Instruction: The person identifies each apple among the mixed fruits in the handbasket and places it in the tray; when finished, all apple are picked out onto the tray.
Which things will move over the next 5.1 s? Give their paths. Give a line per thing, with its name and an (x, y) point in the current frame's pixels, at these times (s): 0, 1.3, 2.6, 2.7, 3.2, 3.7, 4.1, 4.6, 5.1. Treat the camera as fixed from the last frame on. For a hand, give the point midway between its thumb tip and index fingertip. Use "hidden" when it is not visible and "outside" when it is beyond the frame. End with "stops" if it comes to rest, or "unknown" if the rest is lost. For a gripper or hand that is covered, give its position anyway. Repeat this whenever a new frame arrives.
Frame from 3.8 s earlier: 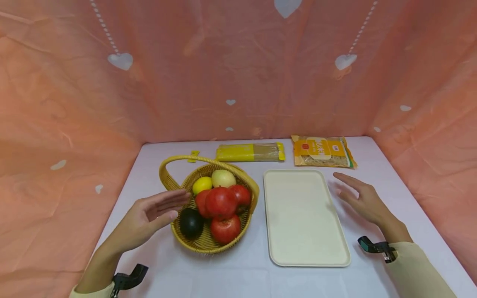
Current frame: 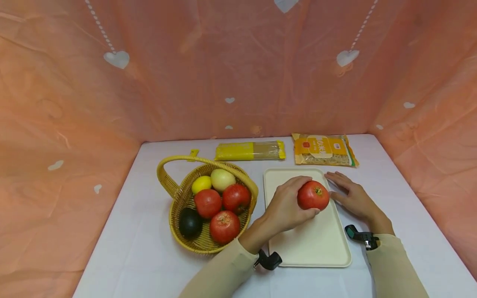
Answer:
left hand: (313, 195) (317, 193) (210, 223) (212, 223) (222, 227) (224, 228) (223, 226) (227, 224) (217, 220)

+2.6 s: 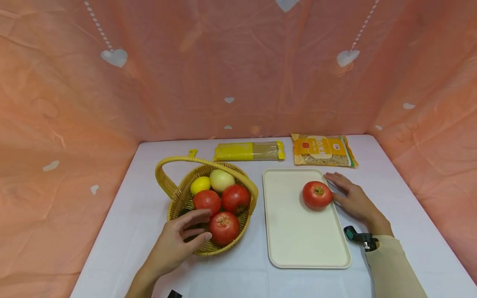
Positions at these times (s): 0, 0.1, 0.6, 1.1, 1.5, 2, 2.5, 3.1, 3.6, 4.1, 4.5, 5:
red apple: (224, 228) (224, 228) (223, 227) (223, 228) (225, 227) (227, 225) (216, 224) (229, 218) (263, 226) (287, 219) (292, 207) (290, 195)
left hand: (209, 224) (211, 224) (221, 228) (223, 230) (223, 227) (227, 225) (216, 221) (231, 218) (263, 225) (288, 218) (294, 204) (289, 193)

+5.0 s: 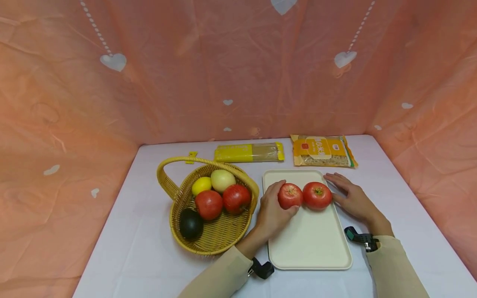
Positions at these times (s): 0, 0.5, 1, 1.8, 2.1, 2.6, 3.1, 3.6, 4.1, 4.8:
red apple: (236, 199) (236, 199) (236, 199) (236, 199) (237, 199) (238, 200) (238, 201) (239, 200) (229, 200) (236, 226)
left hand: (289, 194) (290, 192) (292, 224) (233, 205) (236, 199) (234, 202) (237, 204) (239, 203) (232, 200) (236, 227)

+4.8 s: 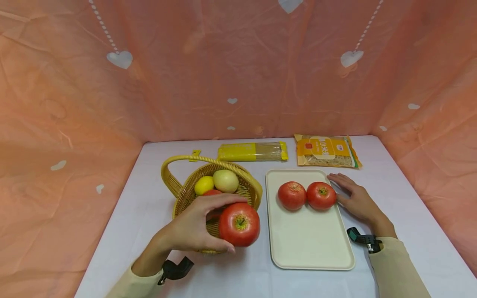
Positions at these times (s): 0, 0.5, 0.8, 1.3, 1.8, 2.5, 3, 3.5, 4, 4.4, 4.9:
red apple: (239, 224) (283, 238) (305, 236) (326, 236) (331, 235) (330, 231) stops
red apple: (212, 196) (212, 196) (212, 196) (212, 196) (212, 196) (212, 196) (212, 196) (212, 196) (212, 196) (213, 205) (224, 208)
left hand: (240, 225) (285, 239) (307, 234) (326, 233) (331, 232) (327, 226) (306, 239) (255, 234) (209, 207) (205, 202) (222, 207)

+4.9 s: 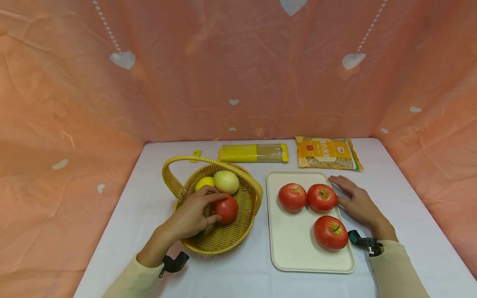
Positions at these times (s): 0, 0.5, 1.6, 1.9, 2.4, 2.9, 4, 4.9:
red apple: (224, 209) (229, 211) (234, 221) (235, 221) (229, 211) (239, 221) (295, 237) (299, 230)
left hand: (222, 208) (230, 210) (231, 219) (232, 220) (229, 213) (239, 223) (295, 235) (298, 228)

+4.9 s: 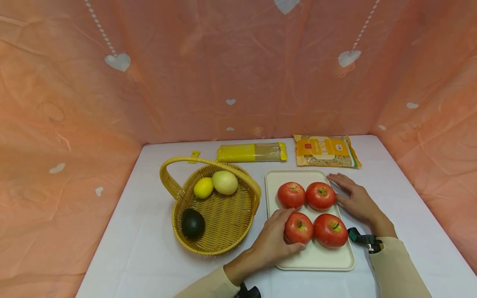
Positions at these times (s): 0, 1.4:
left hand: (297, 227) (173, 178)
right hand: (325, 185) (353, 175)

